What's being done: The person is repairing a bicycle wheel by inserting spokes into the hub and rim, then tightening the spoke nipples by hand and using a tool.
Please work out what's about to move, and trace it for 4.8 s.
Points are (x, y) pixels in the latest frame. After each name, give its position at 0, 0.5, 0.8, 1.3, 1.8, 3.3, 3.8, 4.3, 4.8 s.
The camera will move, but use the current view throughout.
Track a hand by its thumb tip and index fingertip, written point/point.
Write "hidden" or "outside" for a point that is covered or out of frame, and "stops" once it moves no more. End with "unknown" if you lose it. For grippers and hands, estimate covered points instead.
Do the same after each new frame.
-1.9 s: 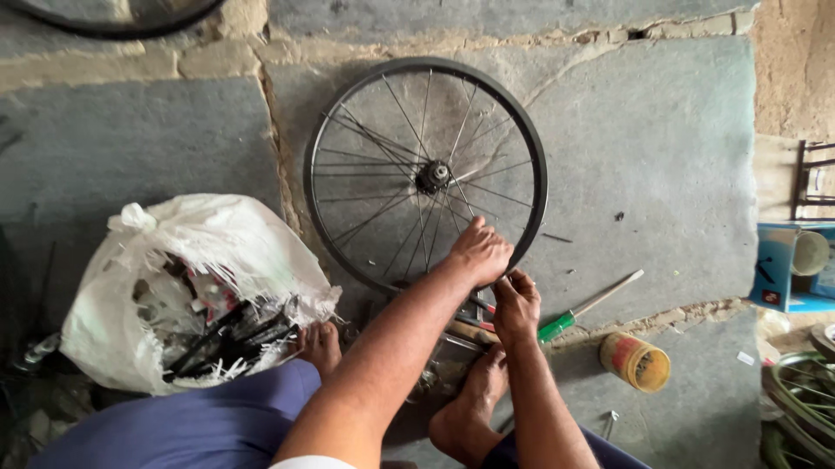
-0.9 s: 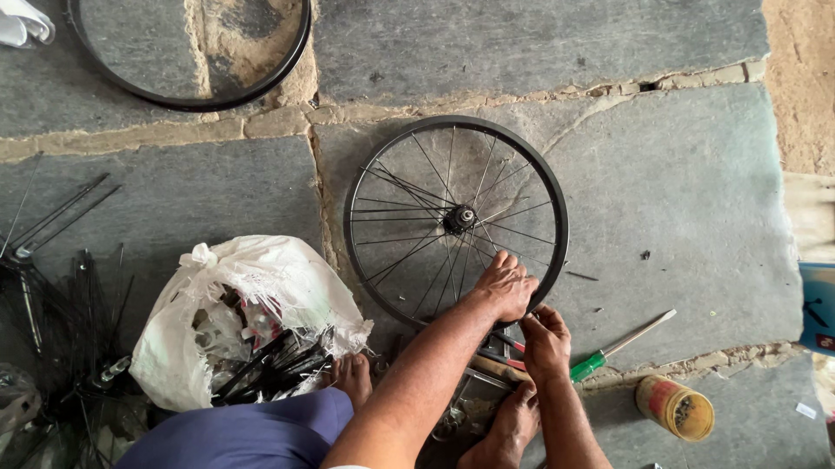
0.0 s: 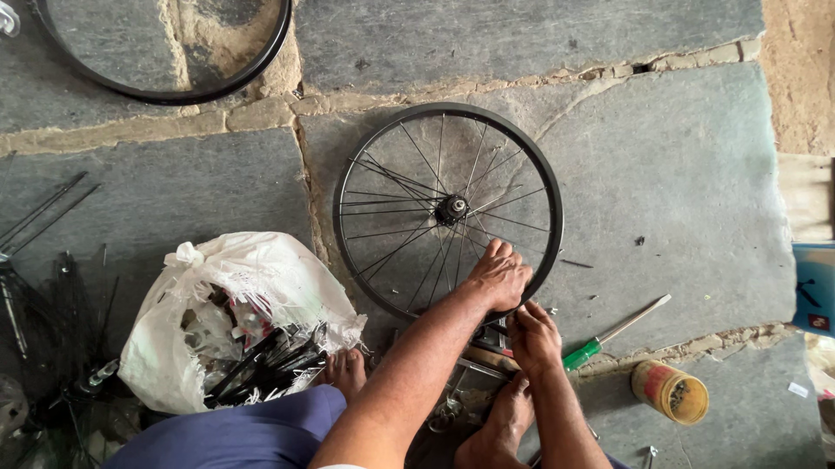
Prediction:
black spoked bicycle wheel: (450, 212) (451, 208) (457, 226) (448, 225) (442, 229) (433, 229) (435, 224) (432, 226) (426, 228)
left hand: (515, 284)/(517, 277) (528, 284)/(518, 281) (529, 310)/(522, 307) (504, 316)/(506, 309) (447, 255)/(432, 259) (403, 224)/(413, 223) (421, 255)/(424, 275) (463, 301)/(452, 296) (480, 302)/(466, 301)
right hand: (521, 309)/(520, 296) (529, 309)/(524, 298) (531, 328)/(524, 318) (503, 325)/(502, 322) (509, 311)/(507, 302) (502, 310)/(500, 301) (499, 309)/(498, 299) (498, 302)/(496, 293) (518, 293)/(516, 281)

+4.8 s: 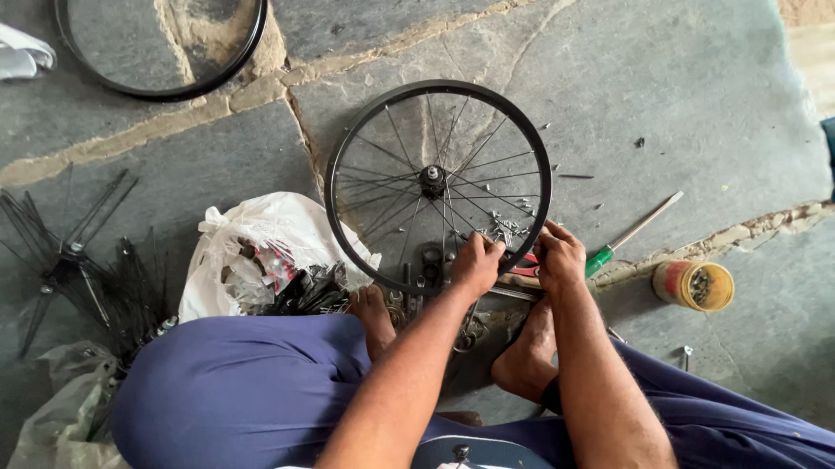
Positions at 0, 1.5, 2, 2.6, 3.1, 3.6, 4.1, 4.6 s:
left hand: (501, 244)/(488, 247) (504, 218)/(492, 224) (505, 218)/(494, 225) (507, 220)/(497, 226) (507, 222)/(497, 229) (499, 210)/(494, 228) (496, 209)/(492, 227) (502, 212)/(497, 230)
right hand: (540, 229)/(537, 219) (523, 245)/(524, 238) (521, 247)/(524, 240) stops

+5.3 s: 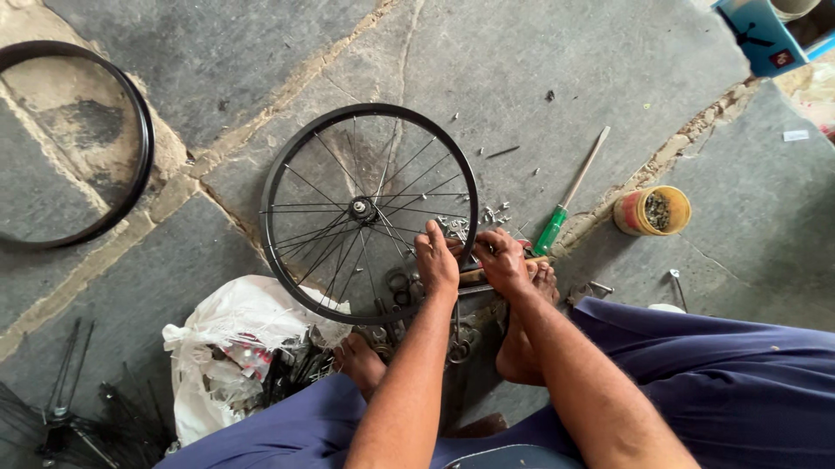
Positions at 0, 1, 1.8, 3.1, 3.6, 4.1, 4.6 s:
black spoked bicycle wheel: (367, 211) (370, 209) (352, 204) stops
left hand: (430, 222)/(442, 237) (431, 252)/(403, 240) (436, 236)/(428, 237) (434, 237)/(425, 237) (434, 236)/(426, 237) stops
right hand: (475, 247)/(478, 237) (481, 218)/(476, 219) (473, 244)/(474, 242) (463, 253)/(461, 248) (455, 253)/(455, 246) stops

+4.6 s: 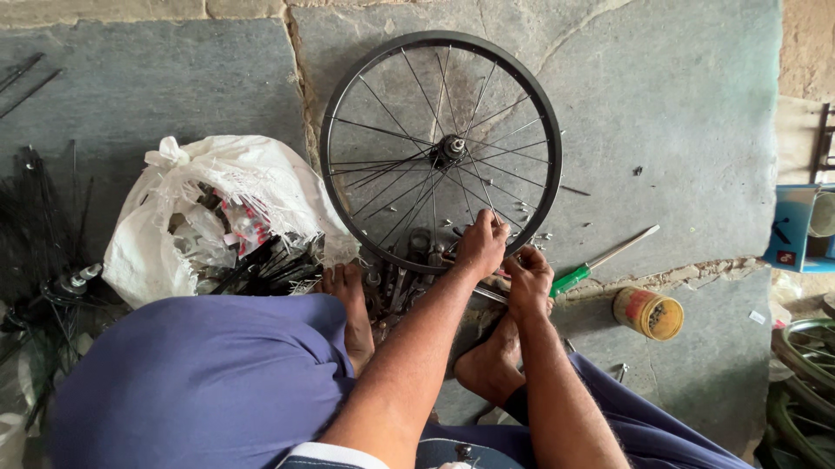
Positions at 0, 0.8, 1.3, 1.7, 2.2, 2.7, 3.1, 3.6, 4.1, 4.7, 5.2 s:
left hand: (506, 223)/(495, 222) (508, 213)/(494, 218) (506, 215)/(494, 222) (508, 215)/(495, 222) (505, 214)/(496, 222) (504, 215)/(496, 222) (502, 230)/(498, 224) (494, 235)/(497, 223) (495, 237)/(496, 223) (508, 240)/(501, 236) (510, 235)/(493, 235)
right hand: (506, 255)/(509, 247) (510, 257)/(512, 250) (509, 258)/(512, 251) (510, 256)/(512, 248) (509, 252)/(512, 249) (506, 254)/(512, 248) (507, 254)/(510, 249) (505, 257)/(509, 251) (505, 256)/(508, 249) (531, 246)/(521, 244) (529, 244)/(518, 245)

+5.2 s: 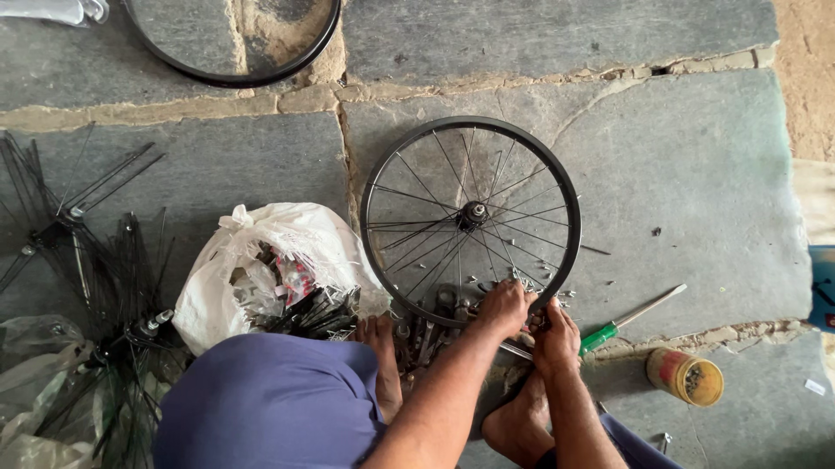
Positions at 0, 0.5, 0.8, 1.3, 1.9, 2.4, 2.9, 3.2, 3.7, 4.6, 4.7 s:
left hand: (534, 292)/(517, 293) (531, 297)/(519, 298) (532, 298)/(521, 300) (453, 239)/(453, 230) (486, 257)/(475, 249) (444, 243)/(443, 237) (445, 240)/(433, 224) (453, 276)/(458, 261) (441, 264)/(445, 236) (435, 209)/(432, 214) (435, 205)/(435, 211)

